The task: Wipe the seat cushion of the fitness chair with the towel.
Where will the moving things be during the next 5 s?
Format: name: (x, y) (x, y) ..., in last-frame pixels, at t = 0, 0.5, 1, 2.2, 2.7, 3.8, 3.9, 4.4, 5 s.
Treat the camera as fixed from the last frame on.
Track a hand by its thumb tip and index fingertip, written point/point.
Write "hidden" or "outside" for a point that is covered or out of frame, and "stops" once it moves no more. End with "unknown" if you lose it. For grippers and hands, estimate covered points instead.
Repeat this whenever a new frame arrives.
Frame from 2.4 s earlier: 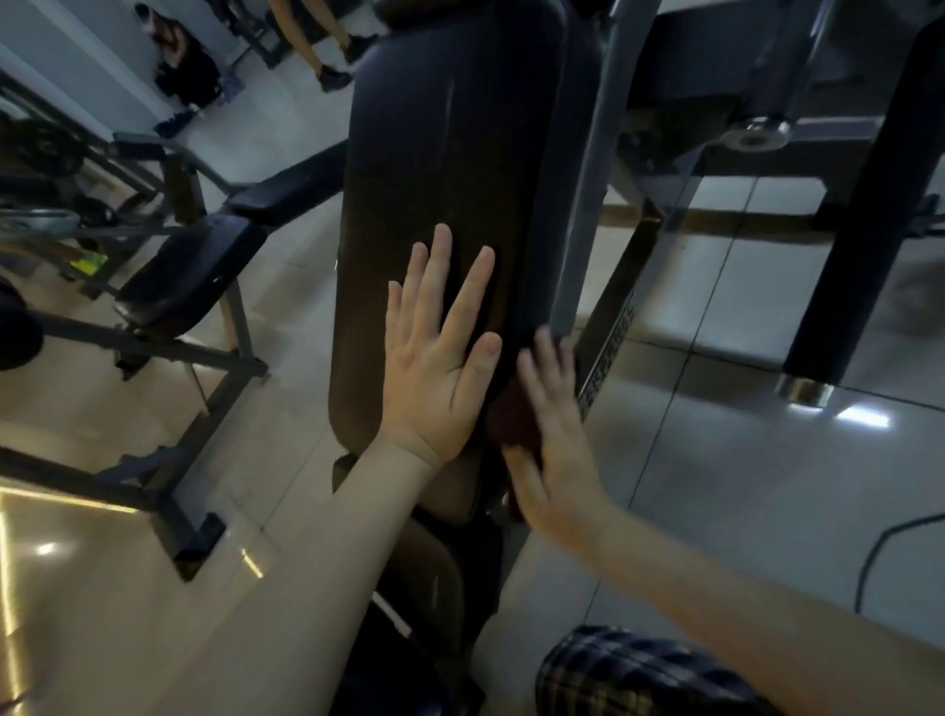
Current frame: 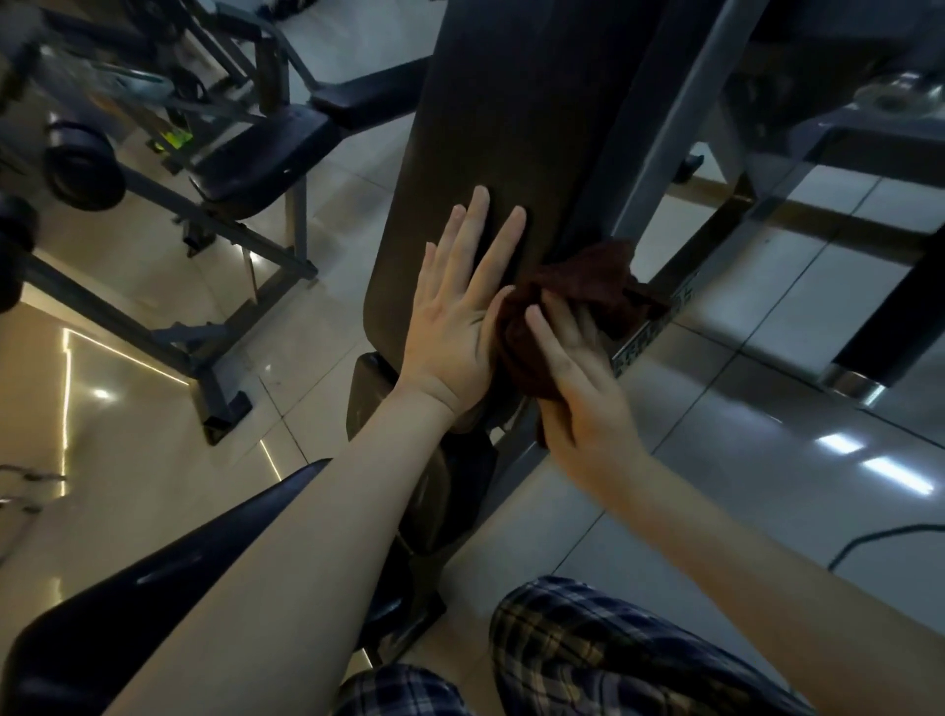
dark red towel: (573, 307) (659, 301) (534, 98) (254, 57) (255, 7) (224, 58) (201, 52) outside (223, 42)
left hand: (513, 281)/(505, 210) (517, 273)/(511, 207) (455, 91)/(482, 98) (165, 39)/(277, 148) (132, 88)/(293, 147) (38, 22)/(52, 25) (25, 12)/outside outside (123, 74)/outside
right hand: (540, 366)/(538, 297) (680, 212)/(637, 228) outside outside outside outside outside outside outside

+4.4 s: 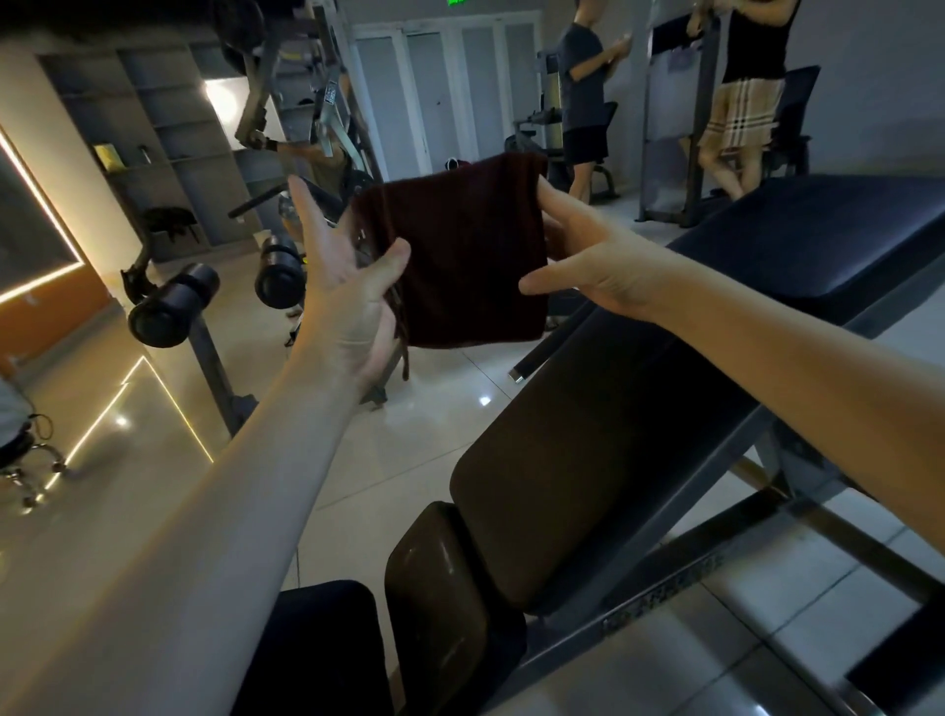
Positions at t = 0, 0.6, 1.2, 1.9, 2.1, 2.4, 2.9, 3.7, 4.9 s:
dark red towel: (461, 254) (492, 318) (688, 512) (772, 408) (740, 421) (620, 507) (711, 435) (660, 467) (597, 317)
left hand: (404, 256)/(299, 194) (438, 316)/(456, 286) (675, 453)/(674, 443) (651, 439)/(668, 393) (646, 440)/(666, 395) (638, 441)/(656, 394) (617, 473)/(632, 425) (611, 475)/(623, 426) (636, 404)/(584, 361)
right hand: (523, 292)/(496, 189) (549, 288)/(525, 263) (712, 482)/(631, 490) (733, 416)/(802, 391) (702, 450)/(754, 419) (598, 544)/(637, 504) (668, 478)/(716, 439) (627, 509)/(661, 468) (616, 315)/(588, 309)

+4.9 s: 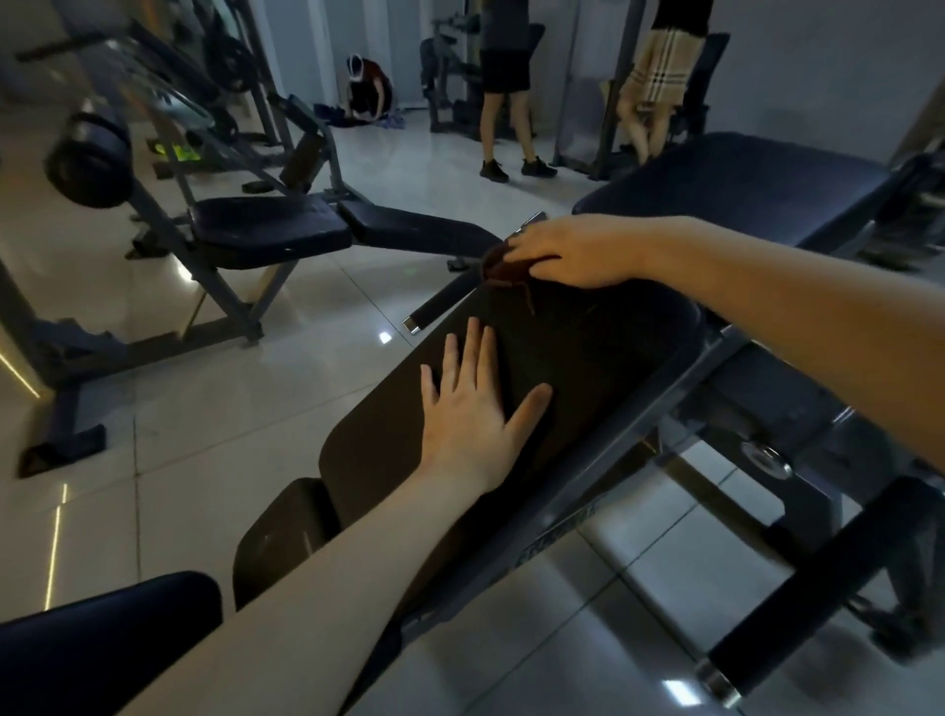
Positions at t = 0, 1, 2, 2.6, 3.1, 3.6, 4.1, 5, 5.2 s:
dark red towel: (509, 270) (564, 329) (553, 323) (548, 302) (560, 378) (515, 314) (511, 348) (484, 362) (402, 427)
left hand: (545, 384)/(490, 323) (540, 383)/(486, 324) (539, 387)/(486, 325) (541, 382)/(486, 323) (520, 379)/(478, 326) (518, 378)/(468, 332) (480, 431)/(430, 380) (454, 460)/(378, 425) (429, 505)/(354, 462)
right hand: (531, 271)/(499, 259) (547, 345)/(531, 294) (544, 299)/(510, 254) (518, 261)/(494, 230) (545, 372)/(503, 327) (506, 279)/(486, 255) (486, 318)/(449, 285) (465, 358)/(407, 353) (381, 426)/(330, 426)

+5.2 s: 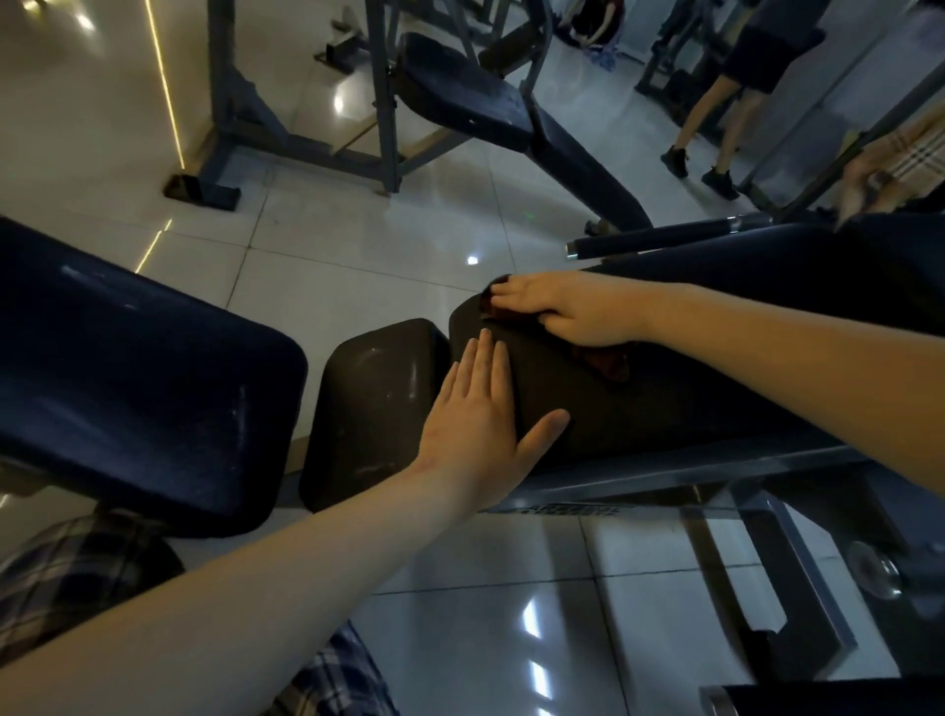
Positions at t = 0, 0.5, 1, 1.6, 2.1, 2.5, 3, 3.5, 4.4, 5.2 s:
dark red towel: (554, 328) (636, 336) (609, 354) (462, 429) (734, 353) (628, 367) (602, 362) (589, 341) (394, 366) (410, 373)
left hand: (562, 405)/(502, 330) (530, 459)/(467, 350) (524, 493)/(439, 355) (527, 484)/(423, 358) (530, 500)/(504, 351) (527, 492)/(456, 358) (450, 482)/(315, 385) (448, 493)/(319, 423) (445, 483)/(332, 411) (433, 498)/(330, 429)
right hand: (538, 315)/(491, 288) (628, 328)/(557, 306) (600, 346)/(542, 309) (441, 392)/(421, 351) (728, 341)/(685, 280) (614, 349)/(570, 298) (592, 341)/(546, 300) (578, 312)/(534, 279) (366, 345)/(347, 330) (398, 357)/(379, 336)

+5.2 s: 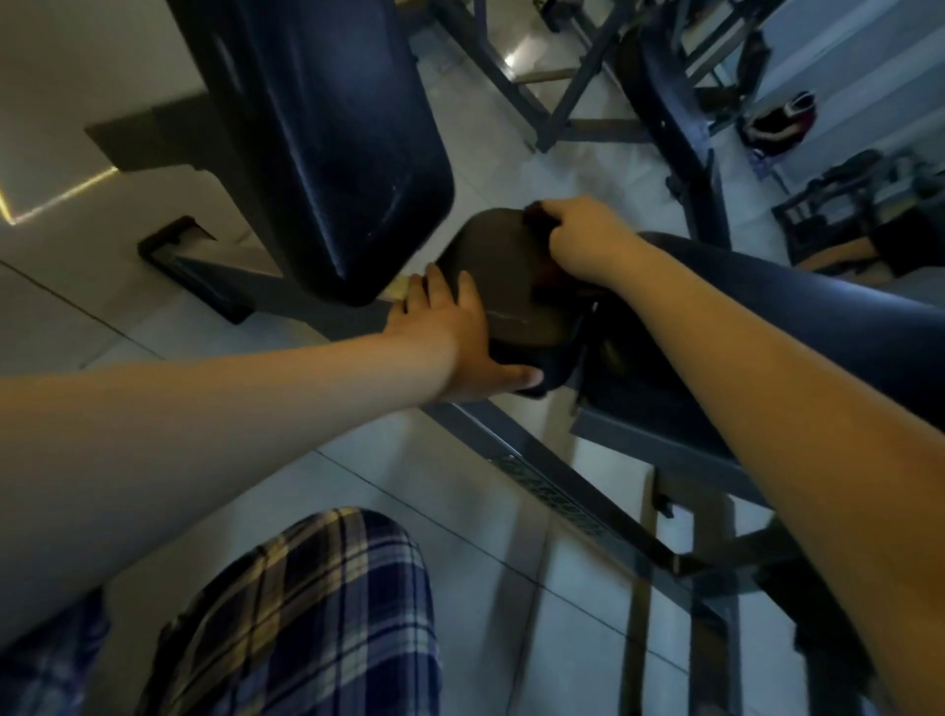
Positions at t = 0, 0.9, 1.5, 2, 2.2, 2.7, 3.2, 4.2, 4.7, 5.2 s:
dark red towel: (552, 266) (511, 258) (534, 315) (495, 271) (510, 278) (503, 273) (514, 326) (492, 368) (432, 303) (426, 319)
left hand: (539, 376)/(463, 262) (517, 358)/(466, 268) (509, 359)/(468, 267) (516, 357)/(470, 266) (536, 366)/(471, 263) (535, 344)/(451, 246) (499, 385)/(467, 280) (455, 353)/(458, 237) (371, 296)/(392, 202) (362, 271)/(397, 200)
right hand: (560, 239)/(543, 215) (507, 217)/(493, 193) (483, 289)/(497, 233) (493, 227)/(481, 195) (510, 251)/(491, 208) (485, 220)/(480, 208) (508, 282)/(474, 239) (463, 308)/(450, 243) (432, 248)/(453, 202) (425, 274)/(436, 211)

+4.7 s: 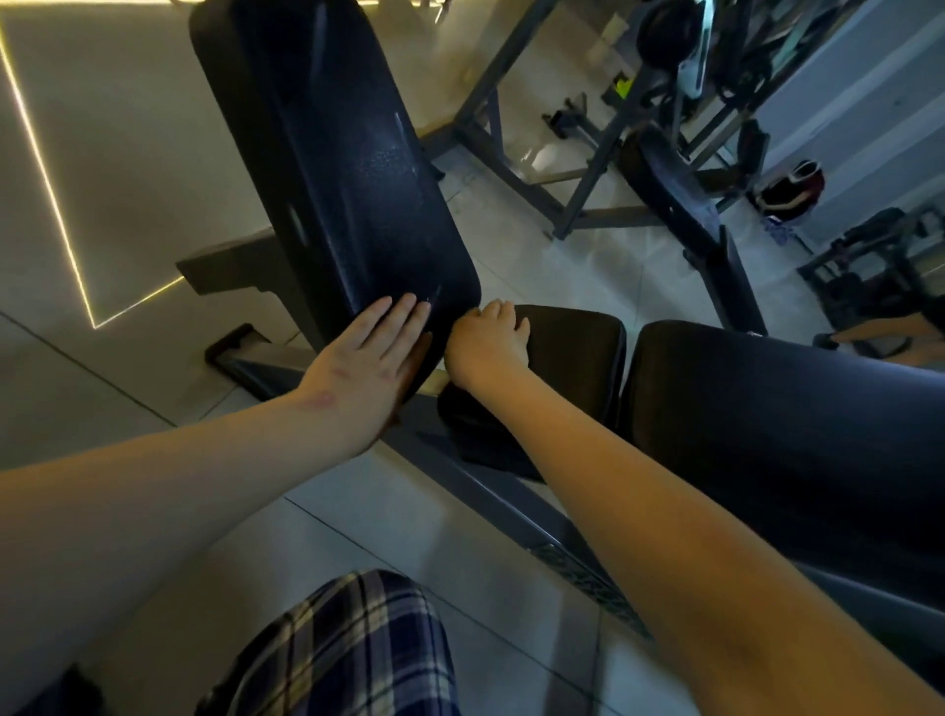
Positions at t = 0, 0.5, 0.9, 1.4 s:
dark red towel: (465, 396) (460, 411) (472, 402) (524, 439)
left hand: (410, 394)/(428, 312) (402, 373)/(432, 310) stops
right hand: (464, 346)/(481, 304) (458, 371)/(466, 313) (469, 367)/(459, 342) (511, 409)/(455, 383)

